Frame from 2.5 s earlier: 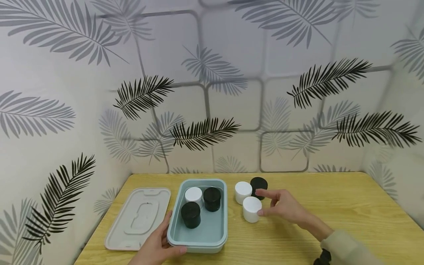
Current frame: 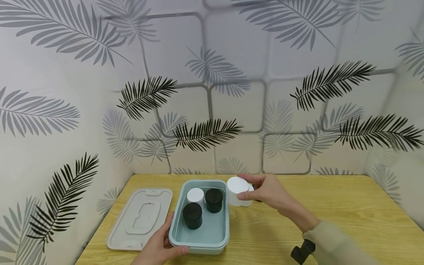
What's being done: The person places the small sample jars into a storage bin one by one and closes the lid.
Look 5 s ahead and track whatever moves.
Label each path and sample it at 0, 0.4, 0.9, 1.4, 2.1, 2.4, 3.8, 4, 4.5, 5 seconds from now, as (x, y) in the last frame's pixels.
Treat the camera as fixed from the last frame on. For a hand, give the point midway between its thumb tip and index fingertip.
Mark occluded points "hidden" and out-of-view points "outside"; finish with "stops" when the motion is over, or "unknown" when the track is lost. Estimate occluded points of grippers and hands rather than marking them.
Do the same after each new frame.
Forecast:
small white jar: (237, 191) (221, 197) (214, 206) (213, 211) (212, 213) (212, 214) (212, 211) (213, 209) (211, 211) (212, 215)
right hand: (237, 181) (221, 187) (214, 196) (213, 199) (212, 201) (211, 203) (211, 200) (212, 198) (211, 202) (213, 205)

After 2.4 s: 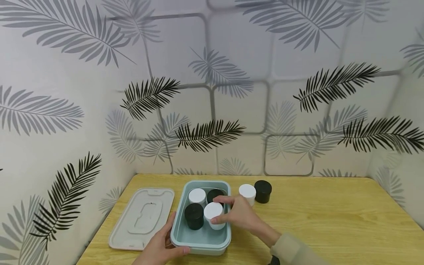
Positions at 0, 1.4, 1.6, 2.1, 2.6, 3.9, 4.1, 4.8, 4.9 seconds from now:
right hand: (213, 204) (213, 201) (213, 199) (212, 203) (214, 206) (216, 208) (215, 209) (218, 196) (224, 190)

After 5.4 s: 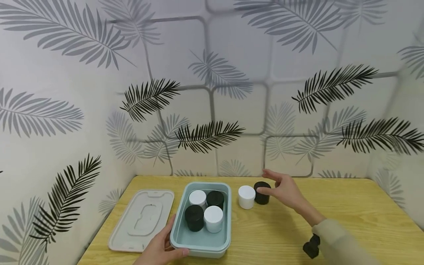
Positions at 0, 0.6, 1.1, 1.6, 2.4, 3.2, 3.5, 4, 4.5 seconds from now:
small black jar: (262, 193) (262, 193) (262, 193) (262, 193) (264, 187) (231, 200) (212, 213) (196, 224) (194, 228)
right hand: (258, 175) (261, 181) (260, 182) (259, 183) (260, 177) (229, 191) (211, 202) (196, 214) (194, 217)

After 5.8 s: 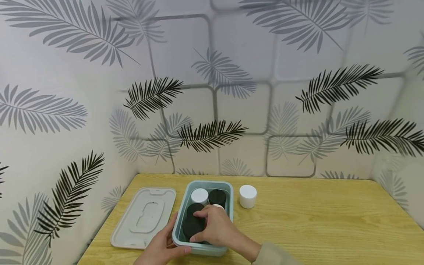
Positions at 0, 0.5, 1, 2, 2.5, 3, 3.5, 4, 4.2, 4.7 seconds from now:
right hand: (195, 220) (194, 222) (195, 223) (201, 218) (240, 181) (250, 184) (248, 186) stops

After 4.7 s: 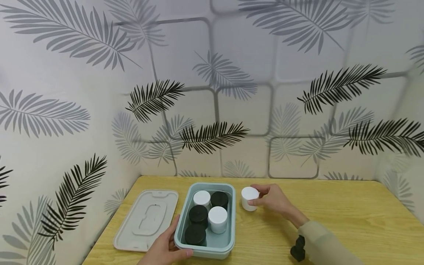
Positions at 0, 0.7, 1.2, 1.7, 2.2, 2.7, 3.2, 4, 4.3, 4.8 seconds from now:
small white jar: (250, 199) (251, 191) (232, 206) (219, 223) (216, 231) stops
right hand: (247, 189) (247, 183) (230, 197) (218, 213) (216, 219) (215, 222) stops

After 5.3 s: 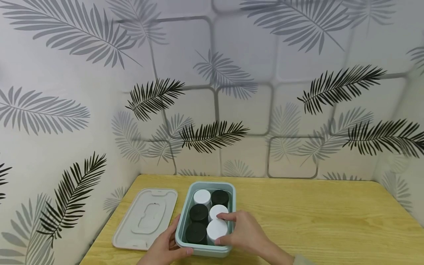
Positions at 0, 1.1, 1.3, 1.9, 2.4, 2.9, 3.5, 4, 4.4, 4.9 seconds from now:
left hand: (189, 220) (190, 220) (189, 219) (189, 220) (183, 220) (163, 222) (123, 228) (125, 227) (124, 228) (123, 224)
right hand: (216, 222) (215, 223) (215, 223) (214, 225) (217, 217) (212, 239) (184, 263) (172, 263) (175, 264) (180, 263)

